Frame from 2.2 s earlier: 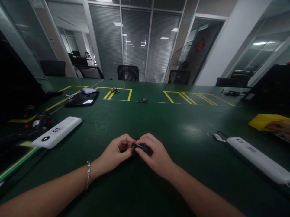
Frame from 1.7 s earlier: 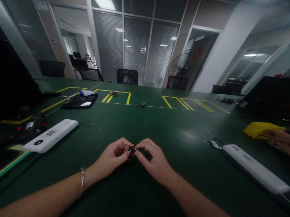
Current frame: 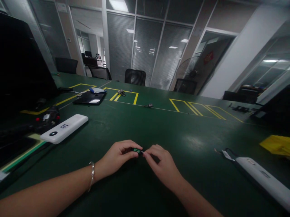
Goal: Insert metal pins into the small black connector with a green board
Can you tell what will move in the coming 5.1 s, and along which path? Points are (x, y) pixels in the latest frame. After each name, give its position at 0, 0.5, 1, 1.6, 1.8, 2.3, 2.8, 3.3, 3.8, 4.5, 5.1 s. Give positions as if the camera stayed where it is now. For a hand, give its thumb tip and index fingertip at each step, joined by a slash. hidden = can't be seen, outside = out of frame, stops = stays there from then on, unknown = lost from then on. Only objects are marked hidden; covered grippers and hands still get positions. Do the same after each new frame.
small black connector with green board: (137, 151) (138, 151) (135, 146) (138, 144) (140, 146) (139, 148) (137, 150) (139, 150) (138, 157) (141, 164) (136, 158)
left hand: (139, 153)/(145, 149) (139, 154)/(145, 150) (136, 149)/(141, 146) (137, 150)/(141, 144) (139, 151)/(144, 147) (136, 149)/(143, 145) (138, 153)/(144, 148) (139, 153)/(145, 148) (139, 160)/(143, 160) (139, 171)/(147, 163) (140, 168)/(141, 155)
right hand: (145, 152)/(143, 157) (145, 153)/(142, 158) (146, 151)/(144, 156) (146, 152)/(143, 155) (146, 151)/(143, 155) (148, 151)/(145, 154) (146, 153)/(144, 157) (146, 153)/(142, 156) (149, 149)/(145, 153) (147, 152)/(144, 157) (148, 165)/(141, 146)

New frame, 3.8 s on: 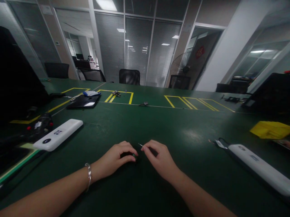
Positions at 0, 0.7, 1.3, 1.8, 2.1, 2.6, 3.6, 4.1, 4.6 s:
small black connector with green board: (134, 156) (137, 162) (133, 157) (136, 150) (136, 153) (137, 151) (138, 154) (136, 153) (135, 152)
small screwdriver with dark green handle: (148, 149) (147, 151) (146, 156) (149, 150) (148, 154) (146, 157) (142, 160) (142, 161) (147, 152)
left hand: (135, 159)/(139, 158) (136, 170)/(143, 161) (137, 167)/(137, 154) (135, 158)/(139, 146) (137, 161)/(141, 147) (138, 161)/(142, 147) (139, 156)/(141, 150) (139, 158)/(141, 150) (136, 158)/(139, 149)
right hand: (144, 147)/(141, 152) (143, 150)/(140, 156) (144, 163)/(136, 145) (144, 155)/(142, 135) (141, 157)/(140, 136) (141, 158)/(137, 141) (140, 161)/(132, 145) (139, 161)/(131, 147) (142, 153)/(138, 143)

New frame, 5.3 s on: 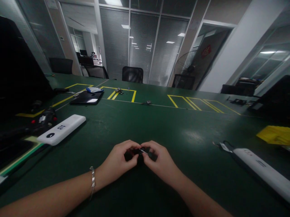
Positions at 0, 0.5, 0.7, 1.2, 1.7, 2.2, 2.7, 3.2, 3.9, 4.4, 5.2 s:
small black connector with green board: (137, 152) (137, 154) (137, 154) (139, 153) (139, 153) (139, 154) (139, 153) (139, 153) (135, 146) (136, 149) (135, 150)
small screwdriver with dark green handle: (149, 154) (147, 157) (147, 157) (148, 155) (150, 153) (150, 154) (149, 154) (149, 154) (152, 149) (150, 153) (150, 155)
left hand: (138, 157)/(143, 151) (138, 159)/(142, 153) (139, 159)/(143, 154) (139, 157)/(143, 152) (140, 157)/(144, 151) (140, 157)/(144, 151) (139, 158)/(143, 151) (139, 157)/(143, 151) (136, 150)/(142, 145) (136, 152)/(143, 147) (138, 154)/(143, 150)
right hand: (145, 155)/(140, 148) (145, 158)/(140, 151) (145, 158)/(140, 152) (144, 156)/(139, 151) (144, 154)/(140, 151) (145, 153)/(140, 152) (144, 154)/(140, 151) (144, 154)/(140, 151) (147, 145)/(145, 154) (144, 150)/(143, 157) (142, 151)/(143, 160)

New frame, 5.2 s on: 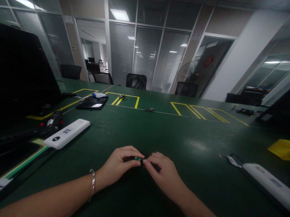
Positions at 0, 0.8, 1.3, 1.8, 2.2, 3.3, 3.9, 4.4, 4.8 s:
small black connector with green board: (138, 159) (138, 158) (135, 152) (139, 152) (137, 149) (138, 156) (138, 162) (138, 164) (138, 165)
small screwdriver with dark green handle: (152, 165) (151, 165) (150, 165) (148, 163) (151, 160) (152, 163) (156, 157) (154, 158) (150, 164)
left hand: (141, 163)/(146, 159) (142, 163)/(146, 160) (139, 155)/(142, 151) (140, 156)/(145, 148) (138, 153)/(141, 143) (141, 160)/(144, 155) (140, 165)/(144, 165) (141, 162)/(143, 159) (144, 176)/(142, 164)
right hand: (145, 161)/(146, 170) (144, 160)/(145, 170) (145, 161)/(143, 168) (144, 162)/(139, 161) (147, 158)/(143, 163) (146, 159)/(144, 167) (151, 154)/(147, 157) (150, 156)/(146, 159) (148, 168)/(141, 154)

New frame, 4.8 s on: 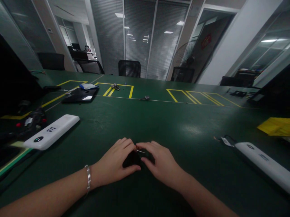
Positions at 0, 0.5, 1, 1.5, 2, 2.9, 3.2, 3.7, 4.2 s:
small black connector with green board: (134, 158) (134, 156) (137, 149) (137, 150) (137, 150) (137, 148) (135, 148) (133, 143) (134, 143)
small screwdriver with dark green handle: (147, 155) (146, 154) (152, 154) (150, 158) (148, 158) (147, 159) (150, 152) (152, 141) (150, 148)
left hand: (140, 168)/(139, 156) (139, 167)/(140, 154) (139, 160)/(141, 144) (139, 159)/(141, 146) (140, 159)/(141, 146) (137, 150)/(138, 146) (136, 149)/(137, 143) (134, 145)/(137, 139) (134, 145)/(137, 139)
right hand: (145, 159)/(136, 147) (144, 159)/(137, 144) (146, 152)/(144, 135) (144, 156)/(139, 139) (145, 156)/(139, 140) (141, 156)/(136, 142) (145, 151)/(141, 138) (148, 142)/(146, 138) (145, 147)/(140, 146)

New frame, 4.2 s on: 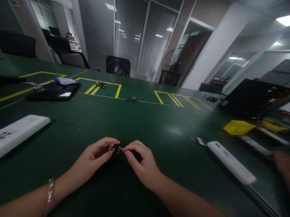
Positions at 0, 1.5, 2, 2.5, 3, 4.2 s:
small black connector with green board: (115, 148) (114, 155) stops
left hand: (115, 150)/(119, 143) (117, 158)/(124, 150) (117, 159)/(124, 152) stops
right hand: (127, 152)/(122, 152) (125, 156)/(122, 160) (124, 155)/(123, 163) stops

